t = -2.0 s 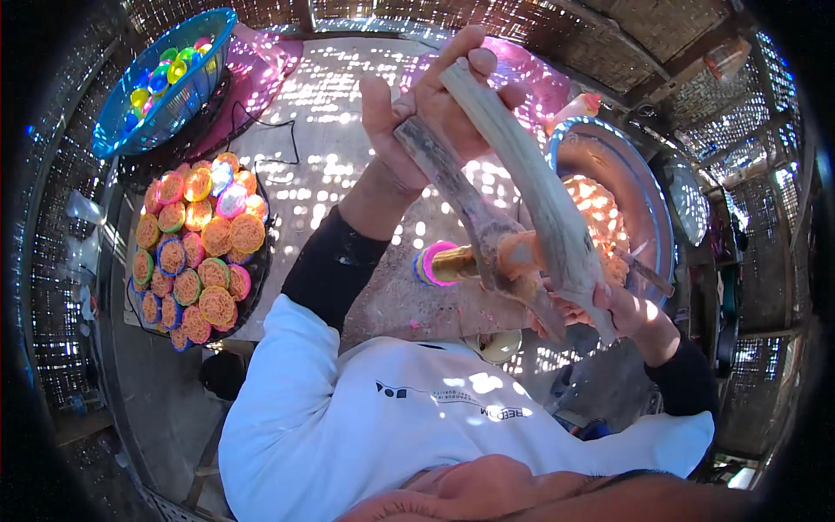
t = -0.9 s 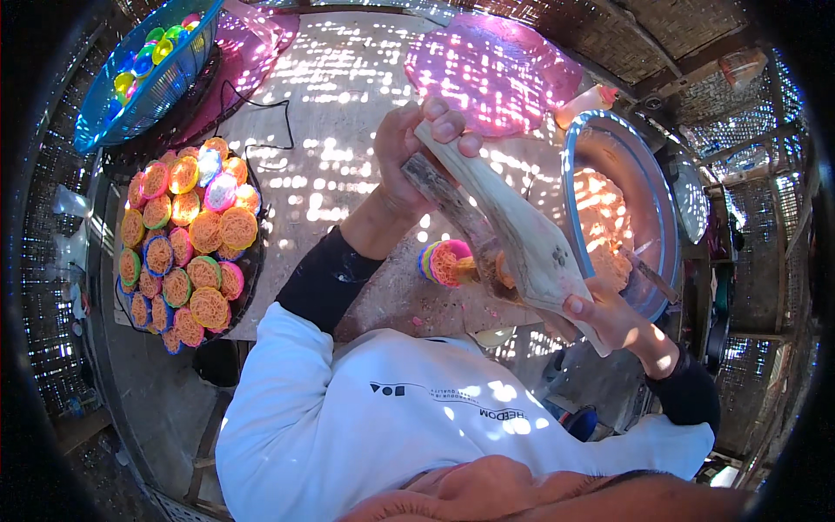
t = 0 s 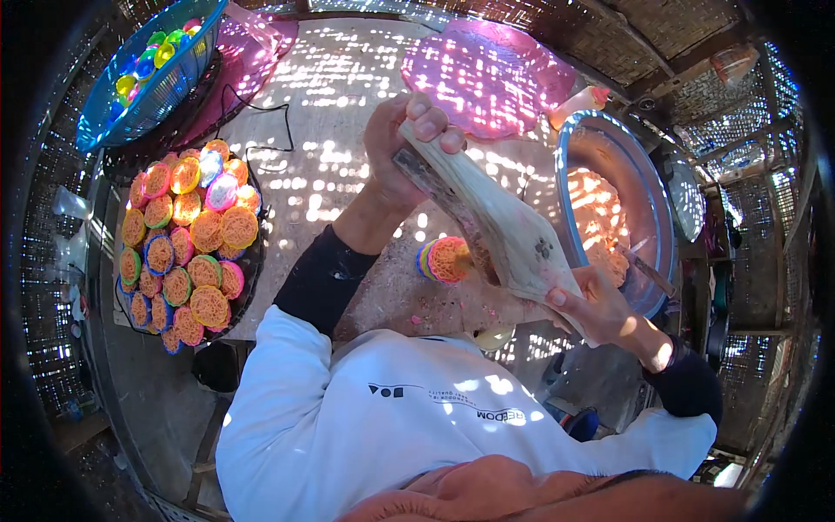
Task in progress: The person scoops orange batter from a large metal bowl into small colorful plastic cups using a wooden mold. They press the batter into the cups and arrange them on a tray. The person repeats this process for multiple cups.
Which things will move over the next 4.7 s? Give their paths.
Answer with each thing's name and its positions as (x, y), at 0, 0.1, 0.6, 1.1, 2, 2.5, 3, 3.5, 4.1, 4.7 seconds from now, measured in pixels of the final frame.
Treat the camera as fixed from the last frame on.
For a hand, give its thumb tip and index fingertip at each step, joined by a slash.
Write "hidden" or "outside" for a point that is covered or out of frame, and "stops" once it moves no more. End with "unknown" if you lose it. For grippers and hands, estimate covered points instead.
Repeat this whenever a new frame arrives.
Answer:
wooden press plunger with pale handle: (511, 235) (508, 235) (509, 250) (524, 237) (547, 216) (345, 174) (296, 171) (241, 185) (90, 358) (112, 339)
wooden press base with brass barrel: (475, 248) (473, 247) (473, 258) (488, 257) (512, 226) (334, 226) (300, 226) (257, 239) (120, 379) (134, 363)
pink plastic cup: (449, 260) (449, 260) (449, 260) (449, 260) (449, 260) (449, 260) (448, 261) (450, 258) (368, 224) (194, 196)
left hand: (394, 97)/(404, 118) (391, 91)/(400, 115) (384, 97)/(404, 121) (441, 251)/(448, 249) (449, 237)/(457, 205) (372, 200)/(354, 164) (327, 200)/(296, 164) (273, 201)/(229, 173) (119, 353)/(110, 355) (137, 328)/(116, 328)
right hand: (549, 296)/(535, 303) (546, 297)/(533, 298) (545, 307)/(534, 312) (559, 314)/(529, 308) (565, 293)/(535, 292) (456, 276)/(463, 227) (442, 282)/(446, 232) (444, 285)/(448, 217) (383, 247)/(344, 173) (199, 203)/(181, 153)

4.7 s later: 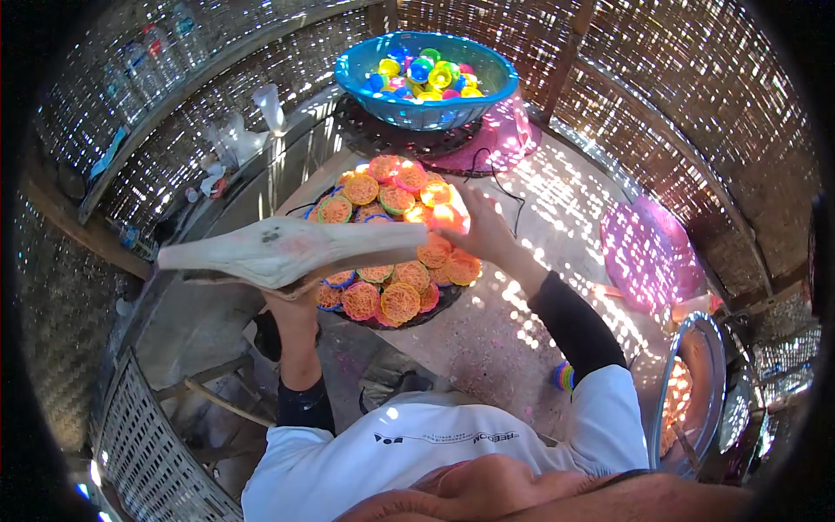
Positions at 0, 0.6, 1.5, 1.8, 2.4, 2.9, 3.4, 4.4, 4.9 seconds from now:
wooden press plunger with pale handle: (284, 249) (651, 350) (626, 367) (628, 370) (620, 370) (625, 385) (645, 376) (692, 390) (732, 435)
wooden press base with brass barrel: (290, 286) (637, 364) (607, 370) (609, 375) (603, 375) (606, 380) (628, 368) (630, 373) (635, 377)
left hand: (322, 265)/(297, 246) (624, 233)/(657, 229) (607, 256)/(604, 278) (609, 265)/(604, 285) (603, 262)/(595, 282) (601, 341)/(603, 341) (581, 377)/(583, 358) (633, 363)/(651, 352) (618, 389)/(648, 370)
right hand: (445, 225)/(456, 179) (660, 401)/(628, 412) (636, 388)/(608, 420) (640, 393)/(621, 429) (631, 394)/(615, 424) (634, 416)/(611, 432) (646, 410)/(620, 420) (713, 357)/(731, 334) unknown

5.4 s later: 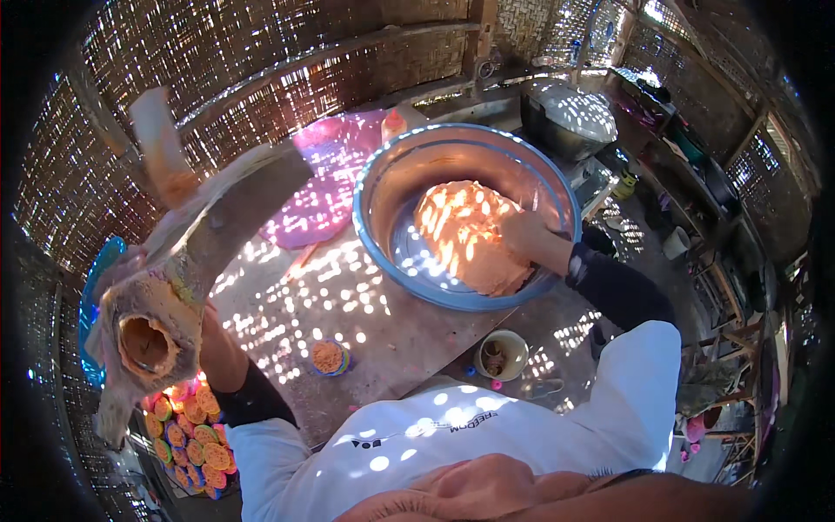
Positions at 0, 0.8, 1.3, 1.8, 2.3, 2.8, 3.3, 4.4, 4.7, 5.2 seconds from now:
wooden press plunger with pale handle: (183, 209) (172, 245) (259, 208) (301, 213) (263, 210) (230, 208) (203, 246) (243, 358) (346, 327) (326, 284)
wooden press base with brass barrel: (150, 333) (168, 350) (297, 267) (346, 245) (278, 226) (271, 213) (146, 259) (166, 357) (227, 291) (273, 333)
long batter spatula: (555, 235) (502, 176) (533, 225) (464, 234) (374, 266) (340, 237) (492, 225) (509, 255) stops
left hand: (151, 270)/(123, 252) (156, 315)/(118, 306) (261, 245)/(251, 226) (336, 228)/(304, 207) (277, 220)/(257, 204) (302, 207)/(257, 191) (172, 250)/(143, 236) (183, 349)/(181, 318) (254, 267)/(261, 246) (313, 358)/(292, 328)
right hand: (505, 236)/(511, 234) (482, 185)/(476, 184) (530, 231)/(525, 228) (479, 237)/(489, 251) (428, 287)/(408, 263) (380, 275)/(374, 258) (506, 236)/(510, 230) (351, 310)/(344, 282) (380, 302)/(354, 297) (335, 392)/(336, 272)

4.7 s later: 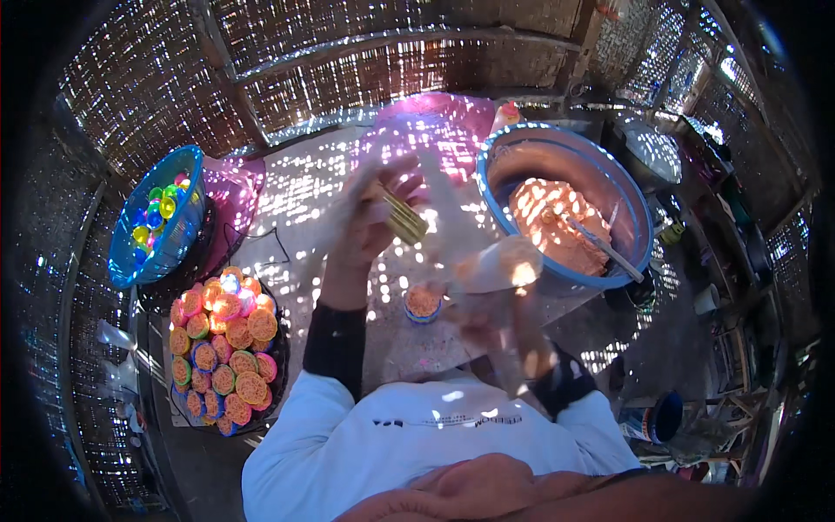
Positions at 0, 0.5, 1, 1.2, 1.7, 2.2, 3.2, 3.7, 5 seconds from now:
wooden press plunger with pale handle: (467, 268) (520, 203) (470, 238) (508, 205) (439, 250) (433, 268) (469, 246) (334, 250) (163, 446)
wooden press base with brass barrel: (359, 202) (401, 253) (437, 266) (459, 245) (418, 279) (414, 291) (442, 261) (337, 300) (191, 460)
blue plastic cup: (423, 301) (423, 301) (423, 301) (423, 301) (423, 301) (423, 301) (423, 301) (423, 301) (212, 334)
left hand: (405, 184)/(408, 171) (435, 287)/(425, 253) (466, 307)/(460, 261) (429, 261)/(450, 204) (314, 185)/(332, 189) (317, 203)/(329, 215) (418, 319)/(409, 282) (362, 286)/(329, 251) (188, 437)/(165, 451)
right hand: (511, 248)/(478, 243) (489, 307)/(528, 196) (503, 327)/(493, 281) (552, 291)/(508, 301) (501, 275)/(494, 306) (487, 294)/(497, 314) (503, 290)/(487, 290) (452, 314)/(432, 274) (231, 343)/(189, 314)

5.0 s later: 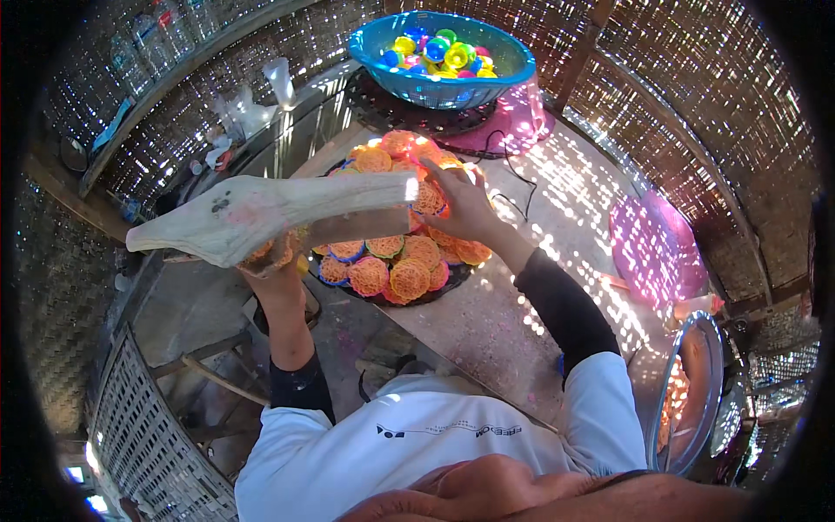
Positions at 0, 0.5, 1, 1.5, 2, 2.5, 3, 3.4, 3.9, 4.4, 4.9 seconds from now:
wooden press plunger with pale handle: (254, 215) (591, 226) (669, 373) (638, 363) (636, 367) (629, 357) (635, 365) (638, 366) (649, 352) (550, 248) (335, 199)
wooden press base with brass barrel: (267, 256) (532, 230) (645, 375) (620, 363) (616, 370) (611, 361) (617, 367) (616, 364) (632, 345) (531, 284) (337, 241)
blue plastic cup: (428, 197) (412, 194) (398, 191) stops
yellow plastic cup: hidden (582, 365) (582, 365) (582, 365) (582, 365) (582, 365) (582, 365) (582, 365) (582, 365) (584, 364) (591, 329)
left hand: (291, 237)/(250, 221) (560, 268)/(557, 219) (656, 225)/(689, 254) (633, 240)/(632, 262) (625, 250)/(624, 271) (625, 235)/(617, 256) (642, 247)/(649, 262) (600, 338)/(599, 343) (563, 369)/(586, 337) (551, 267)/(544, 221) (359, 227)/(364, 201)
right hand: (429, 220)/(427, 159) (629, 308)/(577, 283) (661, 416)/(625, 422) (641, 393)/(612, 407) (642, 398)/(615, 426) (631, 392)/(609, 412) (635, 400)/(614, 420) (635, 404)/(613, 414) (642, 393)/(622, 400) (569, 382)/(612, 348) (577, 348)/(614, 299)

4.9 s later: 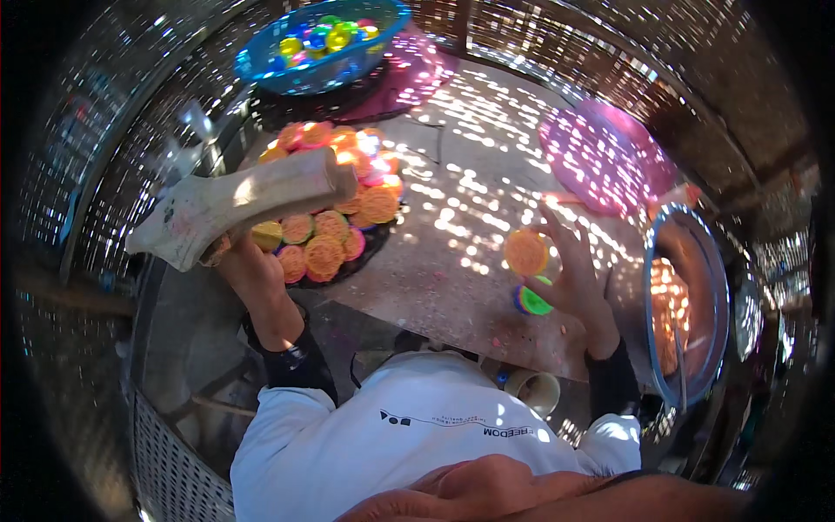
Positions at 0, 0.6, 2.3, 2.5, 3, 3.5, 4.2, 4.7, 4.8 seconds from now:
wooden press plunger with pale handle: (222, 209) (174, 281) (740, 237) (696, 163) (651, 160) (627, 158) (652, 157) (670, 146) (652, 130)
wooden press base with brass barrel: (235, 243) (194, 302) (692, 183) (632, 162) (624, 185) (585, 169) (645, 202) (661, 213) (646, 202)
yellow plastic cup: (526, 252) (314, 212) hidden hidden hidden hidden hidden hidden hidden
long batter spatula: (680, 369) hidden hidden (713, 351) (711, 305) (695, 337) (741, 303) (755, 295) (754, 292)
left hand: (252, 225)/(244, 201) (195, 282)/(173, 277) (696, 204)/(712, 160) (667, 159)/(648, 90) (642, 156)/(640, 123) (610, 139)/(601, 107) (623, 165)/(645, 164) (663, 203)/(666, 177) (652, 206)/(651, 175)
right hand: (520, 277)/(540, 211) (326, 233)/(300, 180) (691, 327)/(698, 314) (684, 351)/(687, 341) (688, 295)/(686, 291) (686, 343)/(684, 343) (731, 326)/(726, 316) (729, 305)/(738, 284) (725, 293)/(734, 270)

